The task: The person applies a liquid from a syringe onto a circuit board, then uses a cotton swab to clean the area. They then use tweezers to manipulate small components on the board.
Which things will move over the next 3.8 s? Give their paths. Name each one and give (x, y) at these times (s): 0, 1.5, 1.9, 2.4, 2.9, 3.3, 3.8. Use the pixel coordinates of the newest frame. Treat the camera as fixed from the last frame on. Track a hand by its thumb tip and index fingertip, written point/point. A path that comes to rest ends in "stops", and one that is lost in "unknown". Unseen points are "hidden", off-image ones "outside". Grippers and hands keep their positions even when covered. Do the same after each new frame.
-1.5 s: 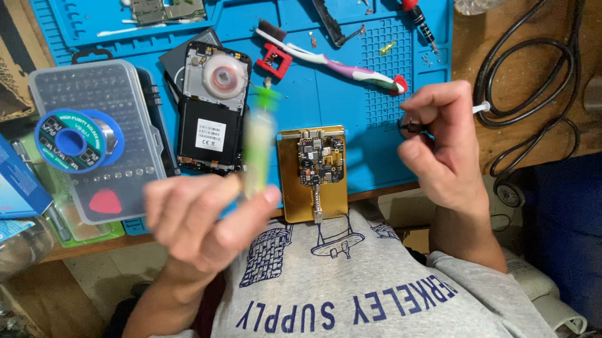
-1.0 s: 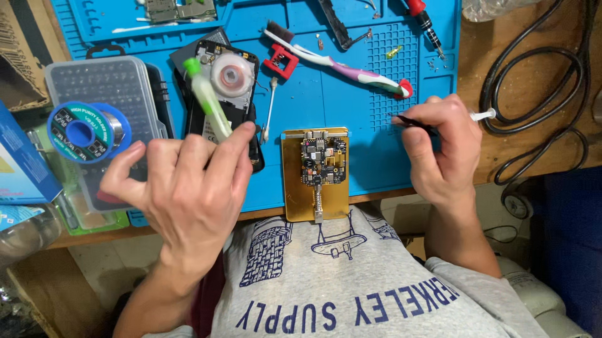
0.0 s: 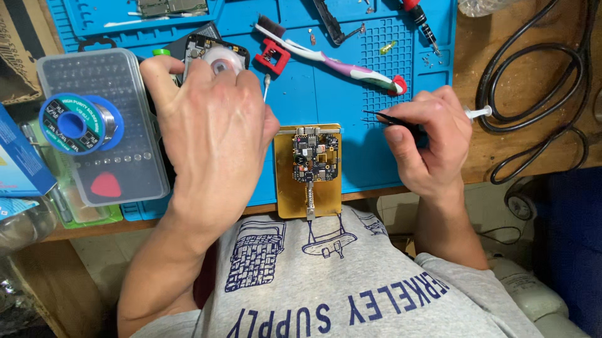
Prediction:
white cotton swab: (265, 92) (287, 151) (268, 167) (264, 157) (309, 147) (302, 146) (298, 136)
clear syringe with needle: (475, 114) (475, 114) (475, 114) (475, 114) (453, 121) (443, 120) (425, 146)
black tweezers: (401, 123) (348, 166) (357, 165) (406, 155) (462, 121) (466, 126) (453, 147)
left hand: (252, 99)/(245, 115) (299, 149)/(293, 131) (289, 168)/(281, 157) (280, 158)/(267, 149) (297, 155)/(282, 144) (298, 152)/(282, 144) (297, 141)/(285, 134)
right hand: (392, 132)/(388, 116) (317, 163)/(316, 166) (333, 161)/(328, 162) (393, 169)/(376, 161) (439, 123)/(446, 101) (441, 129)/(452, 114) (420, 149)/(418, 136)

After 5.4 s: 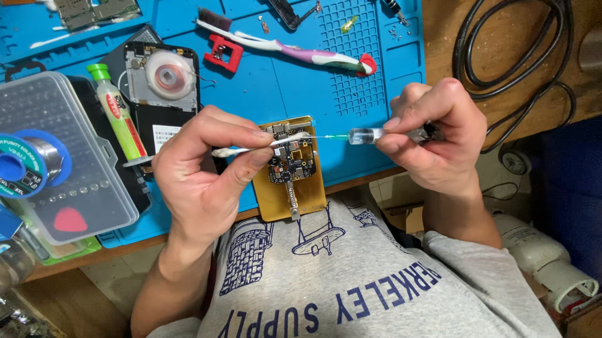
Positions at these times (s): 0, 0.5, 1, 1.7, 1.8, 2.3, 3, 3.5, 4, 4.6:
white cotton swab: (262, 145) (265, 144) (265, 145) (263, 144) (262, 145) (236, 144) (219, 188) (223, 195) (207, 202) (235, 190)
clear syringe with needle: (382, 136) (382, 133) (383, 132) (382, 133) (378, 133) (379, 104) (384, 111) stops
black tweezers: (431, 131) (433, 128) (435, 128) (431, 135) (424, 135) (408, 110) (344, 156) (321, 173) (311, 173) (313, 170)
left hand: (267, 150)/(257, 142) (271, 147)/(261, 143) (272, 145)/(262, 141) (268, 145)/(258, 140) (270, 146)/(257, 141) (241, 143)/(227, 139) (219, 200)/(206, 187) (225, 206)/(214, 192) (214, 215)/(194, 202) (242, 195)/(220, 193)
right hand: (379, 138)/(399, 128) (382, 135)/(400, 125) (384, 134)/(400, 125) (380, 137)/(403, 125) (374, 137)/(396, 127) (388, 103)/(396, 93) (320, 169)/(335, 145) (302, 187)/(308, 164) (290, 184)/(299, 167) (295, 180)/(304, 162)

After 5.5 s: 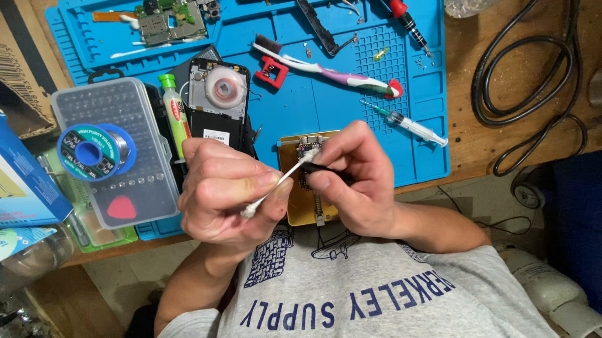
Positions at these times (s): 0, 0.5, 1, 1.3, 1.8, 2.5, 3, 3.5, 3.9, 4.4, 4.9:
white cotton swab: (281, 181) (291, 175) (292, 176) (293, 175) (289, 177) (289, 181) (214, 138) stops
black tweezers: (331, 172) (353, 166) (357, 161) (362, 139) (335, 155) (322, 148) (331, 148) (324, 172) (323, 211) (319, 210) (336, 207)
left hand: (285, 189)/(265, 182) (298, 177)/(284, 175) (300, 173)/(290, 175) (299, 176)/(288, 174) (295, 182)/(281, 175) (288, 189)/(283, 175) (201, 117)/(204, 140) (291, 192)/(278, 145) (276, 230)/(306, 213) (285, 248)/(312, 196) (287, 226)/(277, 207)
right hand: (316, 176)/(326, 161) (329, 163)/(339, 153) (329, 155)/(339, 148) (344, 141)/(355, 132) (350, 161)/(334, 171) (332, 154)/(330, 152) (318, 156)/(324, 141) (313, 185)/(304, 166) (319, 232)/(325, 204) (322, 228)/(336, 203) (347, 214)/(371, 202)

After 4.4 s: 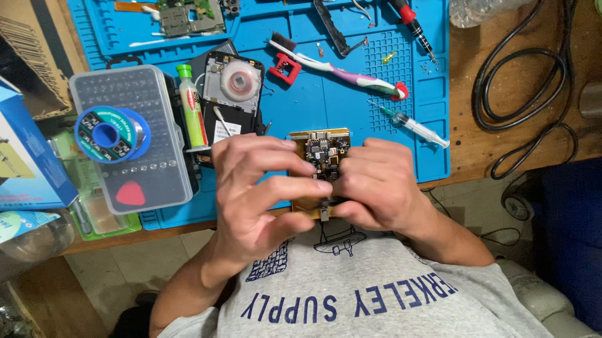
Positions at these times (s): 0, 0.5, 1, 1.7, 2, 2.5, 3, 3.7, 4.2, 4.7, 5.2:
black tweezers: (331, 200) (346, 199) (360, 95) (329, 95) (327, 97) (326, 96) (340, 105) (400, 91) (410, 104) (444, 99) (405, 145)
left hand: (306, 228)/(327, 185) (304, 211)/(293, 193) (293, 182)/(315, 195) (315, 181)/(323, 183) (312, 178)/(324, 181) (312, 178)/(324, 181) (320, 183)/(325, 184) (340, 186)/(344, 186) (331, 192)/(339, 183) (319, 182)/(331, 170) (319, 172)/(332, 169)
right hand: (337, 214)/(346, 195) (358, 204)/(379, 197) (348, 93)/(350, 88) (325, 93)/(331, 89) (322, 95)/(329, 91) (322, 93)/(331, 93) (341, 106)/(345, 103) (408, 96)/(392, 109) (414, 101)/(407, 113) (441, 104)/(434, 109) (405, 145)/(410, 138)

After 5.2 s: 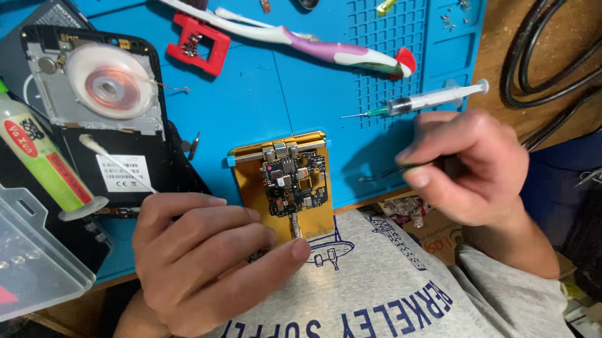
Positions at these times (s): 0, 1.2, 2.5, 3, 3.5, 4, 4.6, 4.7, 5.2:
black tweezers: (406, 168) (362, 172) (362, 167) (361, 170) (421, 175) (364, 167) (356, 169) stops
left hand: (281, 260)/(301, 242) (295, 263)/(303, 240) (303, 221)/(311, 213) (318, 222)/(312, 190) (316, 214)/(308, 191) (305, 201)/(299, 179) (300, 199)/(297, 183) (300, 195)/(297, 183) (303, 209)/(295, 180)
right hand: (407, 170)/(415, 157) (368, 170)/(369, 158) (363, 174)/(365, 148) (364, 176)/(366, 150) (408, 180)/(405, 167) (364, 170)/(366, 154) (358, 173)/(357, 154) stops

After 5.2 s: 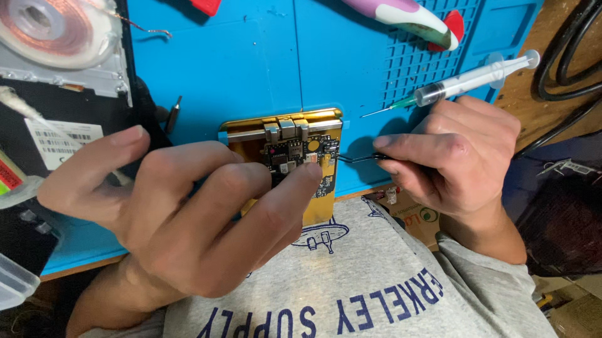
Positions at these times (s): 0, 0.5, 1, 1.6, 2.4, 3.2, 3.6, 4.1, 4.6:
left hand: (326, 208)/(315, 170) (325, 200)/(315, 172) (325, 205)/(317, 171) (329, 207)/(312, 173) (321, 196)/(317, 174) (328, 204)/(318, 176) (328, 206)/(319, 173) (334, 199)/(319, 175) (335, 201)/(323, 177)

